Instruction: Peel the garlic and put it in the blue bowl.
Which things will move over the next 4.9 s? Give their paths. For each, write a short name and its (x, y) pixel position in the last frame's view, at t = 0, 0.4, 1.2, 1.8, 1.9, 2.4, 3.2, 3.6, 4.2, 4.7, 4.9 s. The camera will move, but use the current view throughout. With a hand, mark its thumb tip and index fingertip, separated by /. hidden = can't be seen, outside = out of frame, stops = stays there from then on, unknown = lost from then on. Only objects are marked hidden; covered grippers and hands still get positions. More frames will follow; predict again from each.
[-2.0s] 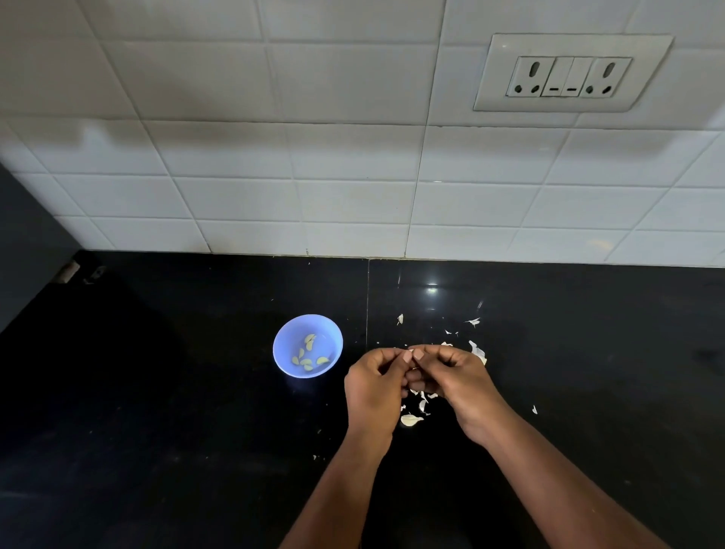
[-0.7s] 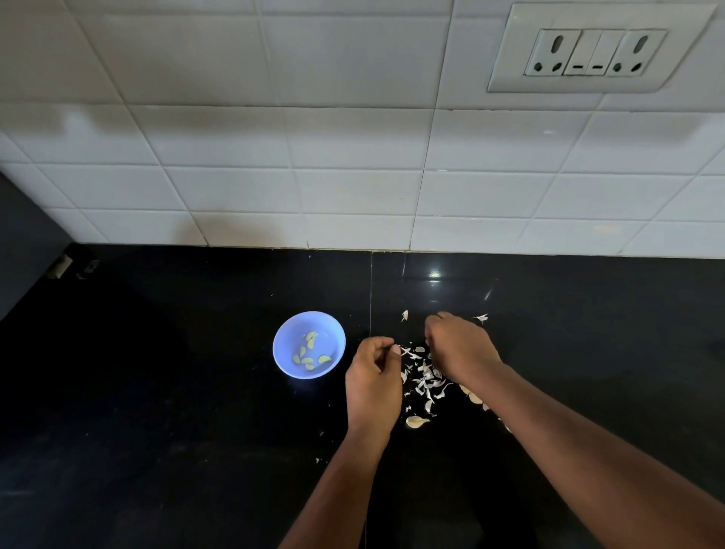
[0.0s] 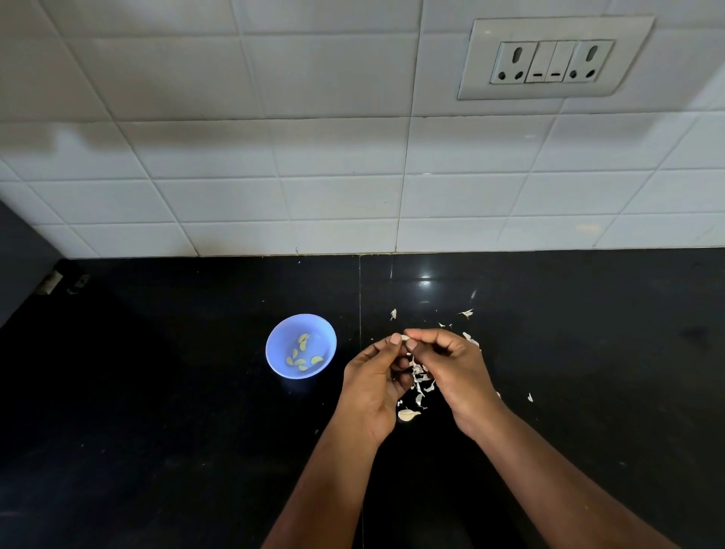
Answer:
small garlic clove: (404, 337) (403, 344) (404, 351) (422, 341) (421, 342) (417, 352) (409, 347) (411, 349) (419, 343) (416, 348) (414, 351)
left hand: (403, 341)/(408, 342) (401, 348)/(406, 347) (401, 355)/(411, 360) (398, 374)/(400, 396) (406, 372)/(395, 399) (409, 349)/(414, 362) (400, 343)/(407, 366) (405, 343)/(408, 351) (413, 342)/(422, 348) (412, 343)/(416, 351) (404, 347)/(406, 355)
right hand: (409, 343)/(406, 333) (409, 348)/(402, 339) (407, 354)/(395, 356) (424, 344)/(425, 350) (425, 344)/(423, 350) (423, 351)/(417, 357) (423, 347)/(430, 362) (417, 353)/(411, 348) (423, 349)/(415, 342) (421, 352)/(412, 334) (417, 354)/(405, 345)

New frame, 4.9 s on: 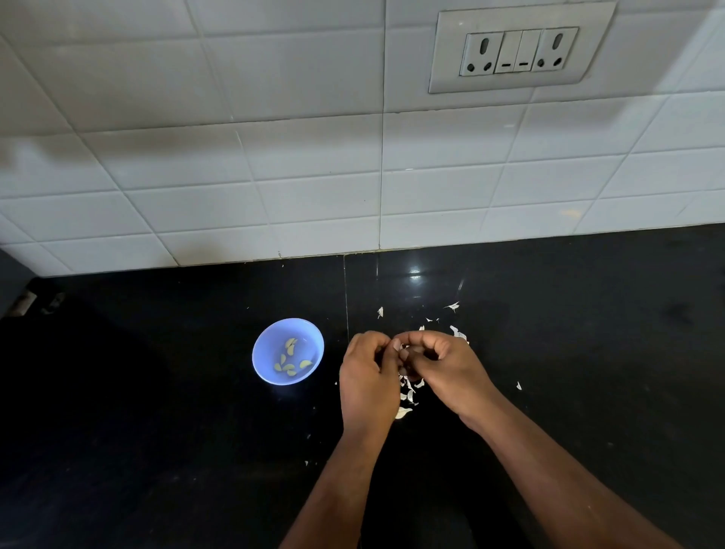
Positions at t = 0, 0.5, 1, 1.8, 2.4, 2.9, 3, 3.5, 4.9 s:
small garlic clove: (401, 349) (406, 346) (413, 349) (418, 352) (397, 341) (395, 352) (392, 353) (375, 352) (376, 344)
left hand: (391, 345)/(393, 353) (386, 347)/(379, 377) (419, 367)/(414, 359) (413, 362)/(418, 367) (394, 349)/(405, 353) (389, 357)/(396, 371) (386, 359)/(392, 374) (377, 355)/(381, 383) (373, 350)/(386, 358)
right hand: (403, 351)/(391, 344) (405, 352)/(404, 340) (415, 352)/(414, 348) (420, 353)/(413, 356) (412, 349)/(412, 354) (401, 352)/(394, 346) (400, 354)/(393, 348) (401, 359)/(396, 353) (409, 346)/(411, 347)

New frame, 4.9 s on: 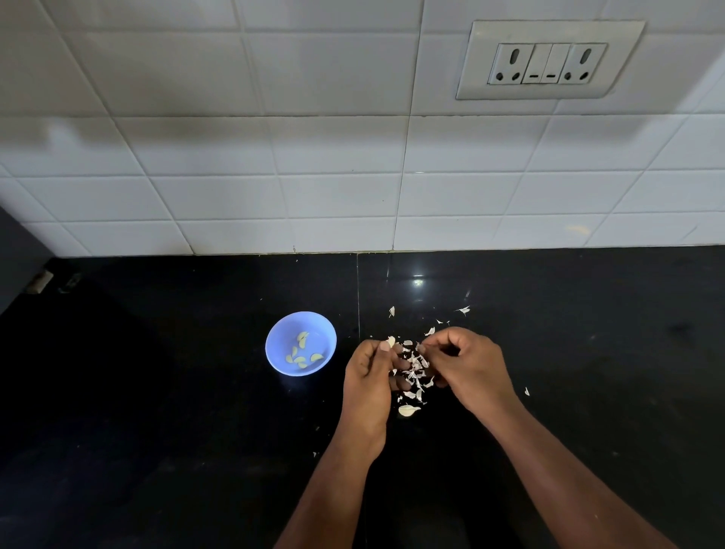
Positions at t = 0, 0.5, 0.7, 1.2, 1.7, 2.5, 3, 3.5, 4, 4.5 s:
small garlic clove: (391, 341) (402, 339) (406, 342) (406, 344) (401, 354) (401, 348) (409, 341) (383, 345) hidden hidden
left hand: (387, 346)/(400, 355) (397, 345)/(413, 358) (395, 348)/(408, 353) (400, 352)/(405, 351) (395, 362)/(392, 363) (395, 354)/(404, 345) (401, 347)/(411, 348) (380, 349)/(386, 347) (303, 332)/(301, 344) (369, 361)/(369, 351)
right hand: (423, 345)/(425, 345) (409, 339)/(399, 329) (409, 341)/(404, 332) (412, 345)/(404, 339) (410, 356)/(401, 348) (408, 353)/(406, 347) (420, 345)/(416, 340) (416, 345)/(409, 341) (443, 357)/(436, 353) (395, 403)/(397, 398)

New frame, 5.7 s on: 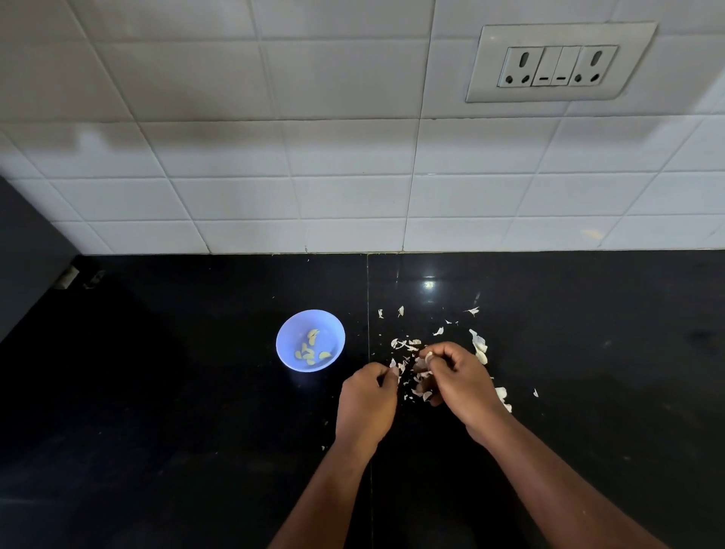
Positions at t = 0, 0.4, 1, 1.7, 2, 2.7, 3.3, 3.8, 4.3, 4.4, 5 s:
garlic clove with pointed tip: (428, 358) (409, 360) (405, 351) (394, 354) (393, 351) (382, 349) (404, 330) (405, 333) (400, 331) (399, 332) (408, 324)
left hand: (393, 368)/(398, 384) (400, 360)/(410, 361) (410, 358)/(412, 349) (388, 357)/(397, 361) (394, 361)/(401, 360) (382, 350)/(388, 354) (402, 333)/(404, 336) (403, 339)/(406, 339) (400, 338)/(402, 336) (398, 337)/(400, 336) (406, 348)/(399, 359)
right hand: (430, 357)/(418, 355) (411, 364)/(405, 366) (408, 344)/(404, 370) (415, 356)/(417, 354) (400, 353)/(395, 348) (410, 326)/(410, 331) (412, 336)/(407, 328) (410, 340)/(405, 331) (408, 337)/(403, 331) (406, 337)/(401, 330) (412, 332)/(410, 327)

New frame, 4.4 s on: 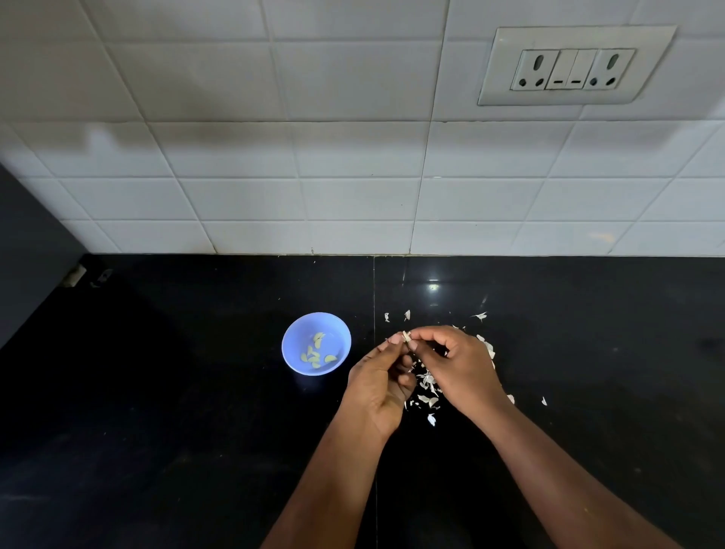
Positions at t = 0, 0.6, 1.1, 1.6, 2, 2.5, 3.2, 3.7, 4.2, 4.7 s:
garlic clove with pointed tip: (407, 337) (417, 330) (416, 340) (417, 343) (424, 344) (423, 348) (423, 343) (426, 348) (420, 346) (404, 345)
left hand: (405, 342)/(408, 341) (413, 354)/(406, 364) (408, 339)/(410, 334) (412, 344)/(415, 344) (417, 345)/(420, 346) (415, 349)/(424, 354) (401, 340)/(408, 352) (420, 346)/(424, 345) (417, 343)/(425, 349) (404, 341)/(402, 352)
right hand: (414, 342)/(409, 336) (419, 337)/(418, 332) (424, 342)/(411, 338) (425, 349)/(421, 356) (428, 349)/(431, 361) (423, 358)/(423, 367) (433, 349)/(428, 351) (429, 349)/(424, 348) (422, 350)/(435, 363) (430, 339)/(440, 363)

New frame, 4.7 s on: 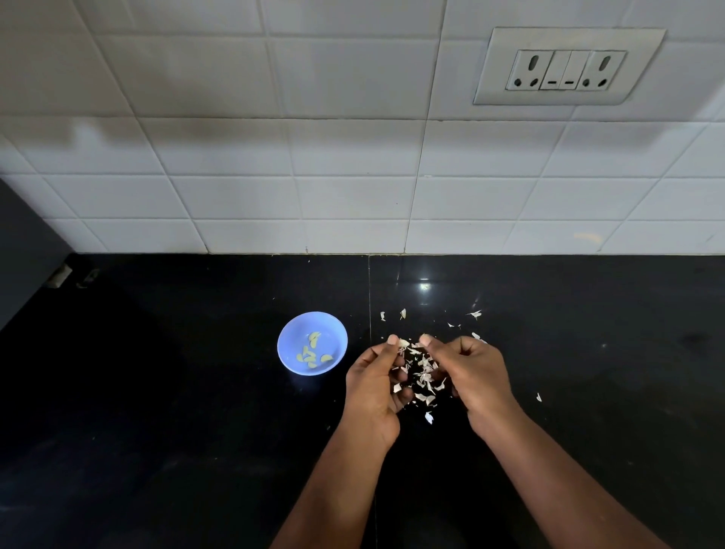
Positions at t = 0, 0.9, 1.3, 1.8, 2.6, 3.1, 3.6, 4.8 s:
left hand: (402, 339)/(400, 350) (405, 341)/(411, 345) (397, 339)/(403, 345) (402, 343)/(404, 343) (404, 342)/(410, 343) (395, 344)/(409, 349) (386, 340)/(396, 358) (406, 351)/(413, 358)
right hand: (428, 337)/(438, 361) (408, 345)/(406, 351) (414, 343)/(415, 347) (417, 348)/(410, 339) (410, 339)/(407, 324) (410, 343)/(399, 333) (424, 342)/(413, 341) (419, 354)/(412, 350)

